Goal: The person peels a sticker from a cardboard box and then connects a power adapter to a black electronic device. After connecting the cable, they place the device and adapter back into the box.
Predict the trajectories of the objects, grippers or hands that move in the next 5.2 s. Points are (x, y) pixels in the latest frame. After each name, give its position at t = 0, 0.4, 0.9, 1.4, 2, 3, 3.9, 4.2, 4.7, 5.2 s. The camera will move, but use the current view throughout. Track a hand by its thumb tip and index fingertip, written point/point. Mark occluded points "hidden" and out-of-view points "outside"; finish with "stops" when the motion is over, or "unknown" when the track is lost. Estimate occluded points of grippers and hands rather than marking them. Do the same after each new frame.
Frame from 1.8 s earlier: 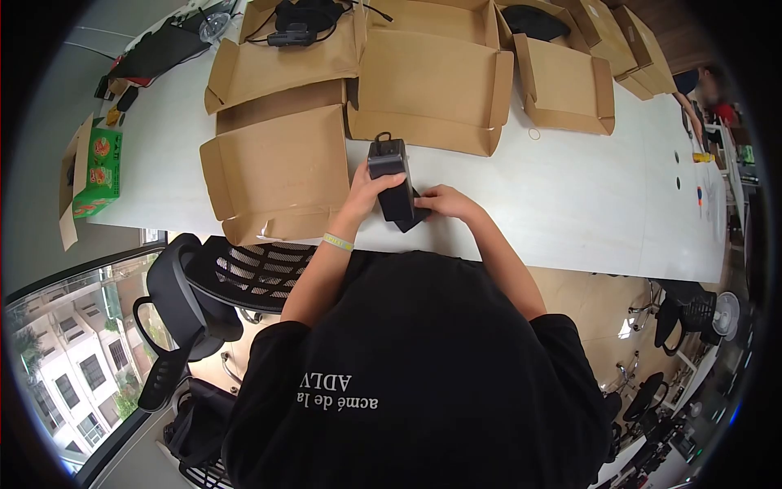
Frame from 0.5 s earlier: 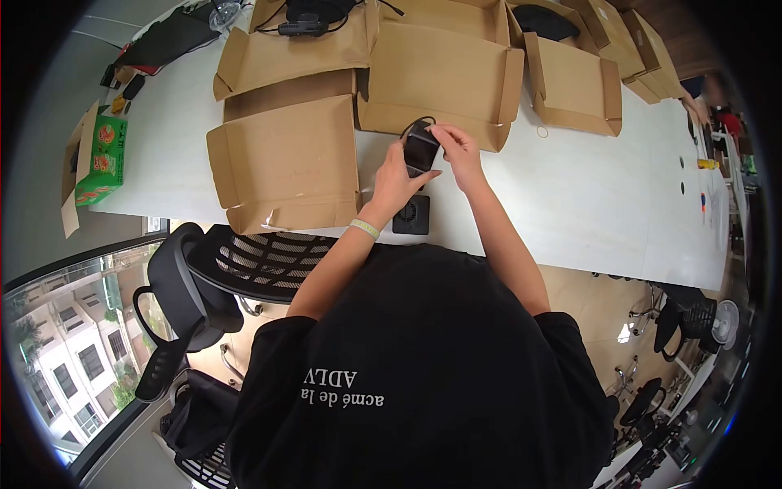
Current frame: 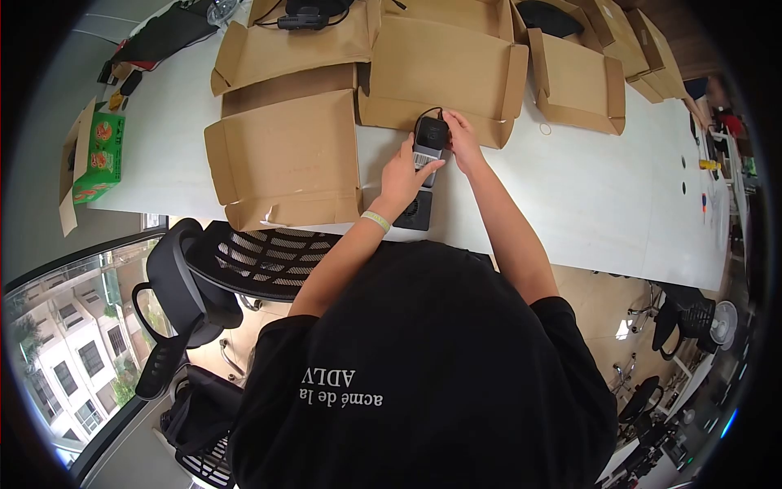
short black cable: (428, 110) (422, 113) (423, 112) (419, 112) (420, 111) (421, 111) (420, 111) (419, 112) (421, 112) (412, 116)
right hand: (445, 111)/(438, 113) (436, 112)/(432, 117) (434, 110)/(433, 117) (429, 109)/(433, 115) (432, 110)/(436, 117) (432, 110)/(433, 118) (451, 94)/(446, 96) (434, 107)/(437, 117) (436, 93)/(440, 112) (424, 103)/(431, 114)

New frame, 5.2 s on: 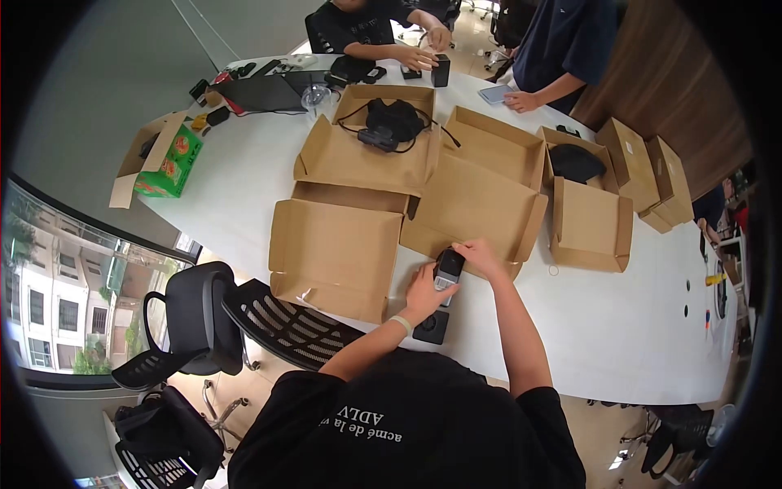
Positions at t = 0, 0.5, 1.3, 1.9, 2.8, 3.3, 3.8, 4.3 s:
black and grey power adapter with barcode label: (447, 274) (446, 274) (446, 276) (457, 260) (455, 271) stops
left hand: (457, 285)/(435, 263) (455, 289)/(434, 267) (452, 290)/(430, 269) (459, 288)/(459, 260) (460, 287)/(462, 259) (464, 287)/(453, 256) stops
right hand: (455, 240)/(459, 249) (449, 245)/(459, 253) (459, 257)/(468, 254) (458, 241)/(458, 251) (465, 234)/(464, 230) (463, 243)/(460, 242) (462, 243)/(461, 242) (466, 246)/(465, 247)

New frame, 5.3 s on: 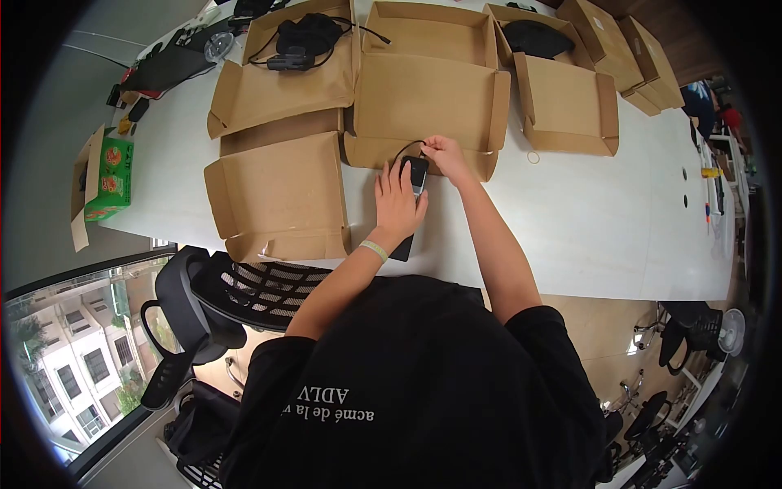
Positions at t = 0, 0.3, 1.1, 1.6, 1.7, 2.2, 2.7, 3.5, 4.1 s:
right hand: (420, 145)/(420, 147) (424, 148)/(424, 150) (430, 148)/(430, 147) (419, 153)/(422, 159) (423, 153)/(426, 160) (420, 149)/(424, 161) (406, 150)/(412, 154) (406, 144)/(410, 148) (403, 144)/(407, 146)

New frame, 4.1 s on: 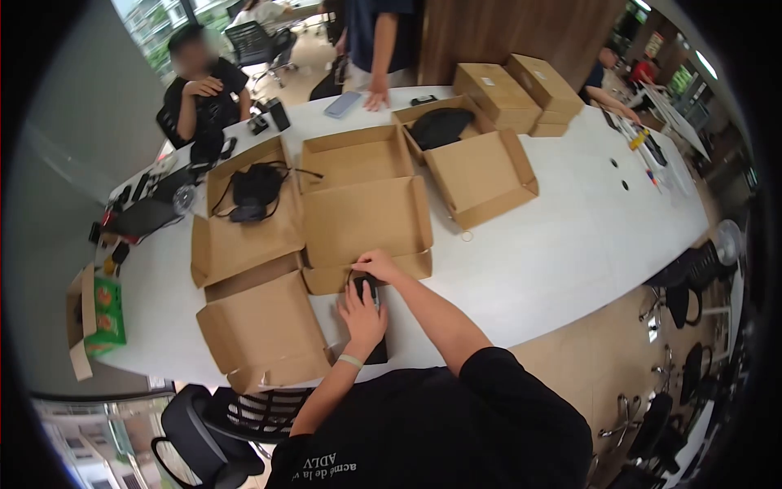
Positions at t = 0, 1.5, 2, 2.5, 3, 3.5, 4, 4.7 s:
left hand: (382, 306)/(363, 284) (381, 306)/(353, 283) (381, 308)/(353, 283) (351, 307)/(347, 296) (363, 316)/(344, 299) (370, 314)/(351, 302) stops
right hand: (353, 268)/(357, 268) (368, 360)/(384, 325) (386, 360)/(392, 324) (384, 357)/(389, 318) (371, 359)/(384, 317) (374, 351)/(380, 308) (359, 267)/(364, 273) (358, 268)/(367, 272)

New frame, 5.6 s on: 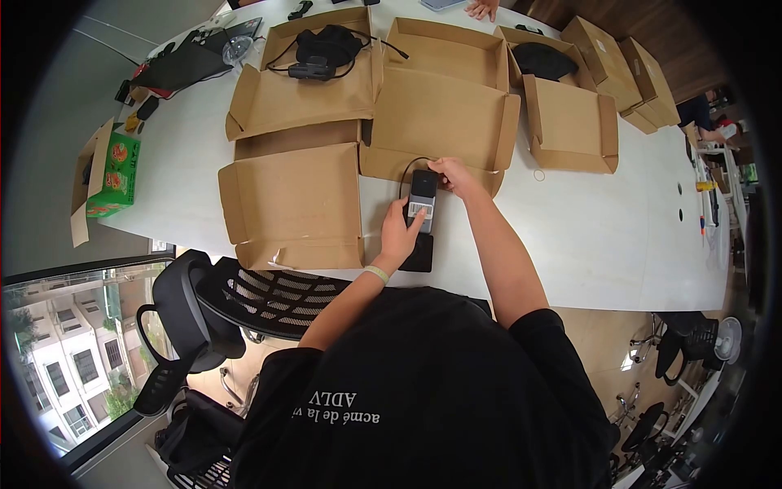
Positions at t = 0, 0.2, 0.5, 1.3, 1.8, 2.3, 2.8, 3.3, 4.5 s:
left hand: (424, 212)/(407, 201) (424, 211)/(407, 200) (423, 211)/(408, 199) (436, 223)/(408, 192) (434, 220)/(406, 193) (433, 220)/(404, 187) (432, 221)/(433, 191) (435, 223)/(436, 211) (433, 218)/(435, 205)

